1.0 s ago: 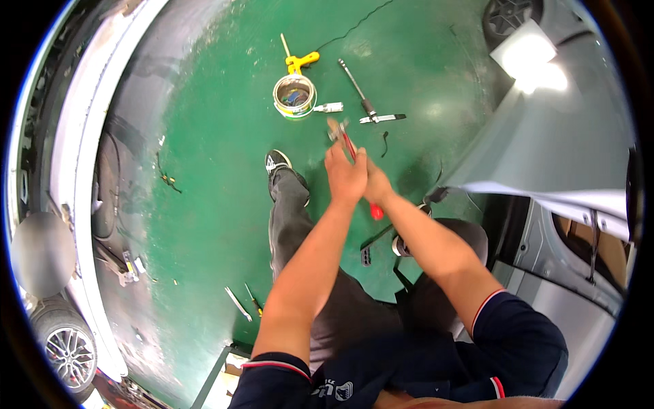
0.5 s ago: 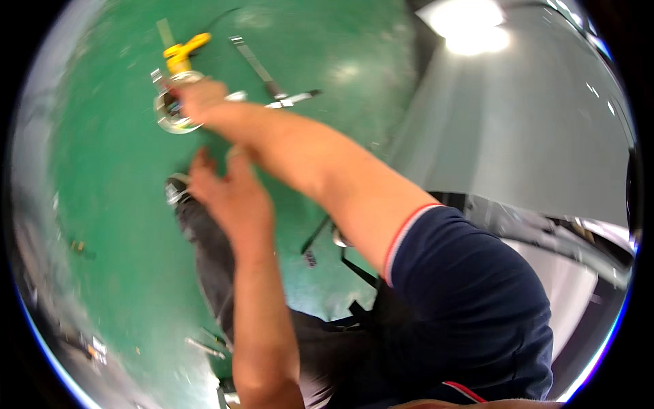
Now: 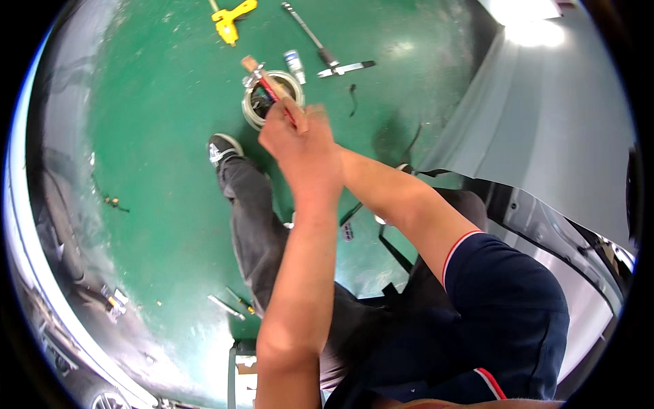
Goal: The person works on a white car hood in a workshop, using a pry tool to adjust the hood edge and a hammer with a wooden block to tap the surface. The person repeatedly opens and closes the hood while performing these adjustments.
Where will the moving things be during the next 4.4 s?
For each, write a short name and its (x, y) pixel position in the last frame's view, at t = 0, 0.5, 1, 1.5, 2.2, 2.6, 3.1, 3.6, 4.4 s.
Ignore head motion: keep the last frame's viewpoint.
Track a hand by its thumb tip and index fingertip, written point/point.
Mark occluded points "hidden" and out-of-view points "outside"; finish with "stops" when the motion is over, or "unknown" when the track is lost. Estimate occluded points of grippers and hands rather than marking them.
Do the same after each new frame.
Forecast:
red-handled hammer: (280, 104) (282, 120) (288, 122) (300, 130) (315, 141) stops
flat wooden stick: (265, 83) (267, 81) (267, 76) (266, 78) (281, 73) (277, 84) stops
long black-handled pry rod: (358, 208) (358, 208) (358, 208) (358, 208) (358, 208) (412, 192) (400, 187) (371, 184) (395, 183)
left hand: (320, 108)/(285, 105) (304, 113)/(288, 107) (313, 110)/(299, 105) (319, 110)/(305, 107) (344, 116)/(336, 113) (327, 170)/(313, 167) (329, 295)/(317, 279) (312, 298)/(305, 281) (317, 280)/(307, 269)
right hand: (296, 125)/(297, 95) (284, 125)/(281, 97) (283, 117)/(285, 90) (293, 128)/(297, 107) (385, 202)/(388, 192) (401, 214)/(400, 206) (393, 194)/(389, 195) (351, 213)/(351, 207) (382, 201)/(384, 198)

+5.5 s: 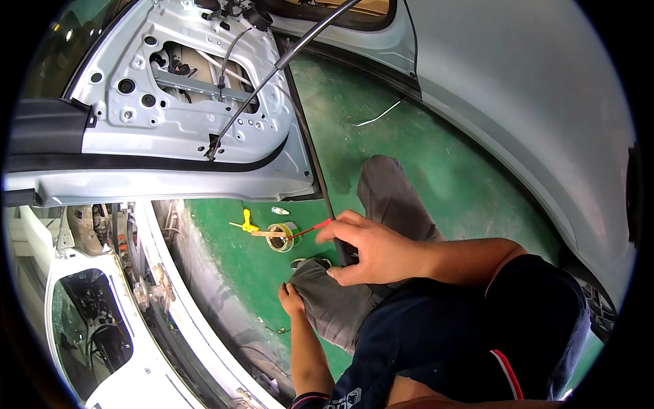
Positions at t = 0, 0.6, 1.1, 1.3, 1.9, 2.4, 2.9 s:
long black-handled pry rod: (315, 164) (313, 171) (298, 162) (297, 156) (293, 147) (284, 147) (292, 123)
left hand: (289, 284)/(283, 283) (287, 284)/(280, 284) (312, 218)/(328, 207) (317, 207)/(326, 201) (307, 173)/(317, 167) (301, 147)/(310, 137) (302, 125)/(321, 125)
right hand: (336, 275)/(321, 240) (373, 269)/(358, 247) (351, 244)/(345, 235) (356, 256)/(344, 238) (321, 203)/(297, 179) (303, 167)/(283, 151) (335, 164)/(316, 130)

